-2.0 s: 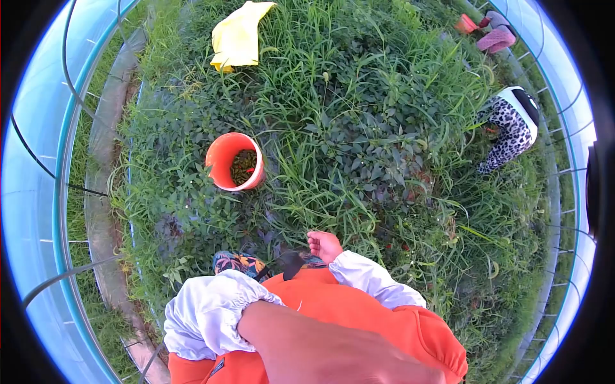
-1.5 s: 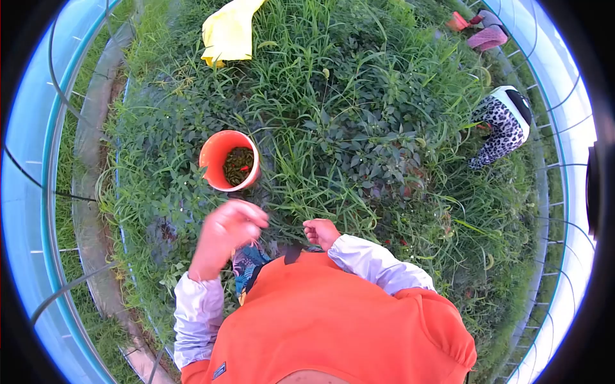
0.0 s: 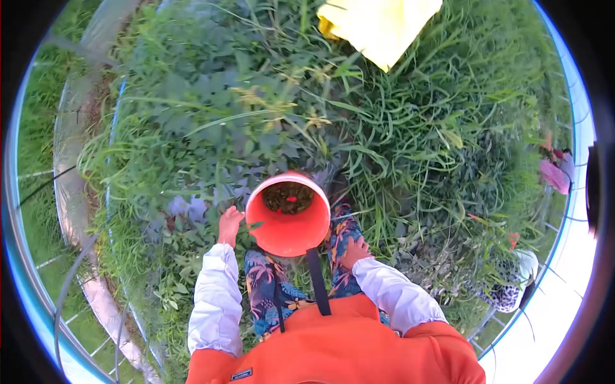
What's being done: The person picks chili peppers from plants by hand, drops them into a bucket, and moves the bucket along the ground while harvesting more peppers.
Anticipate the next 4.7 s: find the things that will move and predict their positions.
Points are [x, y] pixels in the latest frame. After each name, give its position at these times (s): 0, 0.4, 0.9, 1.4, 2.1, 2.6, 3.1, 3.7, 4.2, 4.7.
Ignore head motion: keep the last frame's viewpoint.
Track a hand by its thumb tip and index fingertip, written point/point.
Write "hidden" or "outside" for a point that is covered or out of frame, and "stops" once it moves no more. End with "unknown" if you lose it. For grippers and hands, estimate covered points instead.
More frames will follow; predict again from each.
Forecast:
orange plastic bucket: [288, 213] [303, 208] [396, 150] [411, 115] [405, 114] stops
left hand: [242, 212]/[238, 207] [269, 210]/[266, 205] [378, 154]/[377, 144] [408, 120]/[396, 112] [270, 95]/[280, 85] [218, 121]/[216, 112] [240, 180]/[233, 174] [261, 194]/[243, 186] stops
right hand: [339, 259]/[352, 237] [371, 249]/[369, 230] [380, 239]/[381, 219] [367, 230]/[371, 215] [312, 171]/[311, 170] [270, 153]/[268, 151] [258, 135]/[256, 132] [240, 135]/[239, 133] [235, 145]/[235, 145] [239, 159]/[240, 148]

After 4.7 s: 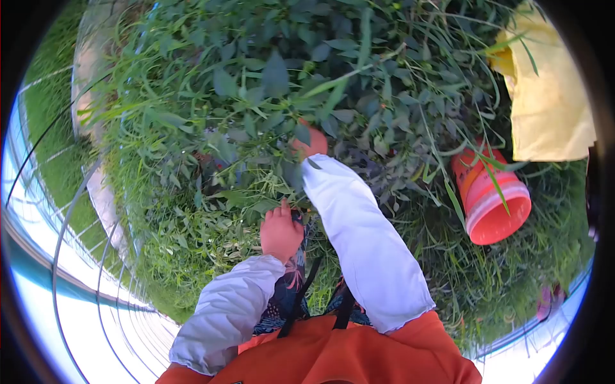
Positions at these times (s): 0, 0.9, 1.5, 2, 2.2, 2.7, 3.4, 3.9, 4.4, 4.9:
left hand: [294, 223]/[284, 200] [297, 224]/[287, 202] [297, 225]/[293, 206] stops
right hand: [288, 142]/[295, 126] [311, 199]/[312, 195] [352, 178]/[349, 179] [309, 146]/[310, 137] [294, 144]/[299, 136] [335, 155]/[340, 158] [510, 241]/[501, 235] [327, 198]/[325, 191] [318, 214]/[318, 205] [333, 242]/[334, 242]

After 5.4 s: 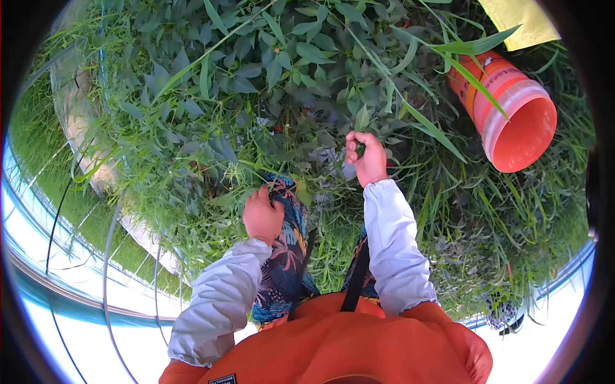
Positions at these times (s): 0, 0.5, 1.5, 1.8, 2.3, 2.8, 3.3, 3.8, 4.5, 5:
small bunch of green chili peppers: [359, 149] hidden hidden hidden [339, 131] [539, 164] hidden hidden hidden hidden
left hand: [274, 202]/[265, 186] [275, 201]/[265, 185] [295, 210]/[290, 209] [288, 204]/[280, 208] [287, 204]/[281, 206] [287, 200]/[279, 206] [284, 200]/[277, 203] [282, 203]/[277, 203] [307, 158]/[304, 140] [326, 136]/[318, 105]
right hand: [360, 136]/[352, 140] [338, 178]/[335, 181] [300, 209]/[300, 206] [359, 125]/[353, 123] [338, 119]/[334, 125] [540, 162]/[530, 148] [375, 5]/[384, 10] [232, 133]/[239, 108] [277, 160]/[267, 136] [318, 185]/[316, 178]

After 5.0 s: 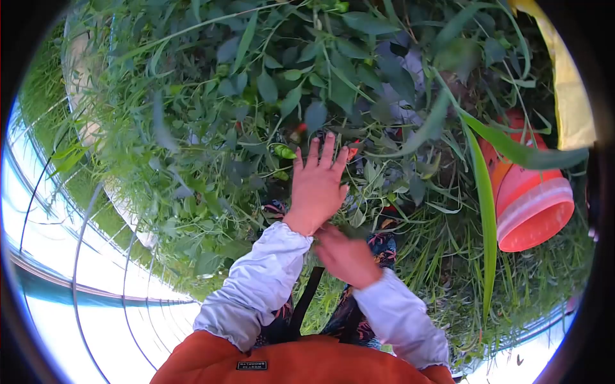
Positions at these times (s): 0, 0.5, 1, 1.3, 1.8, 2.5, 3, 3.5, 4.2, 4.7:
left hand: [344, 186]/[345, 148] [300, 161]/[334, 152] [320, 146]/[336, 148] [324, 145]/[334, 156] [346, 180]/[345, 189] [335, 158]/[345, 170] [340, 158]/[347, 174] [286, 158]/[287, 153] [251, 138]/[233, 121] [282, 128]/[278, 112]
right hand: [322, 246]/[321, 238] [264, 114]/[269, 104] [340, 170]/[345, 167] [326, 237]/[328, 250] [316, 166]/[300, 157] [347, 196]/[345, 180] [291, 124]/[303, 126] [256, 105]/[242, 87] [254, 101]/[249, 85] [278, 179]/[289, 158]

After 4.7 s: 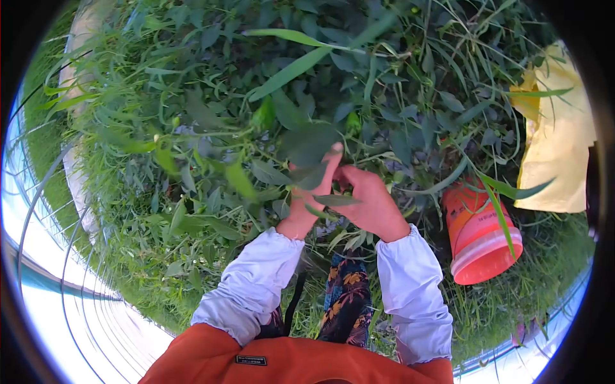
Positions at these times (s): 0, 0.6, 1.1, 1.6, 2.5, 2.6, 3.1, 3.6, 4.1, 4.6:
handful of green chili peppers: hidden [416, 169] hidden hidden [463, 266] [490, 266] hidden hidden hidden hidden
left hand: [336, 153]/[329, 137] [358, 184]/[351, 176] [354, 190]/[346, 180] [357, 196]/[354, 191] [354, 189]/[356, 180] [366, 192]/[365, 180] [395, 211]/[412, 191] [404, 200]/[417, 183] [380, 196]/[377, 184] [359, 202]/[357, 197]
right hand: [327, 196]/[334, 180] [401, 174]/[402, 154] [359, 210]/[363, 193] [455, 199]/[443, 173] [457, 258]/[465, 251] [488, 260]/[493, 256] [457, 208]/[456, 202] [382, 194]/[386, 175] [299, 225]/[297, 224] [371, 231]/[373, 225]

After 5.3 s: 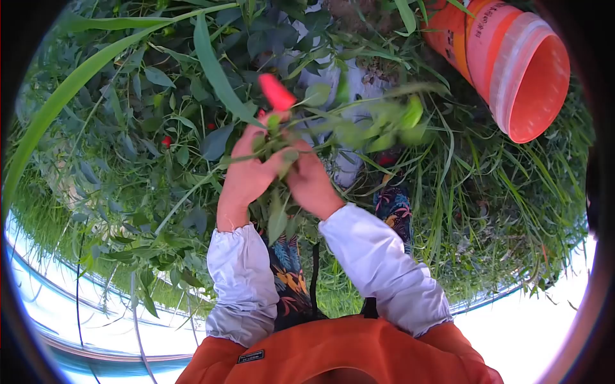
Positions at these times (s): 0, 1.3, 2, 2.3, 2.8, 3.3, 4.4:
red chili pepper: [277, 93] [310, 138] [356, 162] [544, 148] hidden hidden hidden
left hand: [294, 153]/[287, 126] [307, 181]/[307, 177] [309, 176]/[315, 164] [314, 175]/[318, 141] [197, 120]/[191, 107] [150, 131]/[150, 123] [140, 130]/[138, 124]
right hand: [281, 165]/[281, 131] [342, 230]/[328, 239] [322, 163]/[327, 171] [517, 119]/[515, 116] [199, 120]/[192, 105] [157, 48]/[156, 36] outside

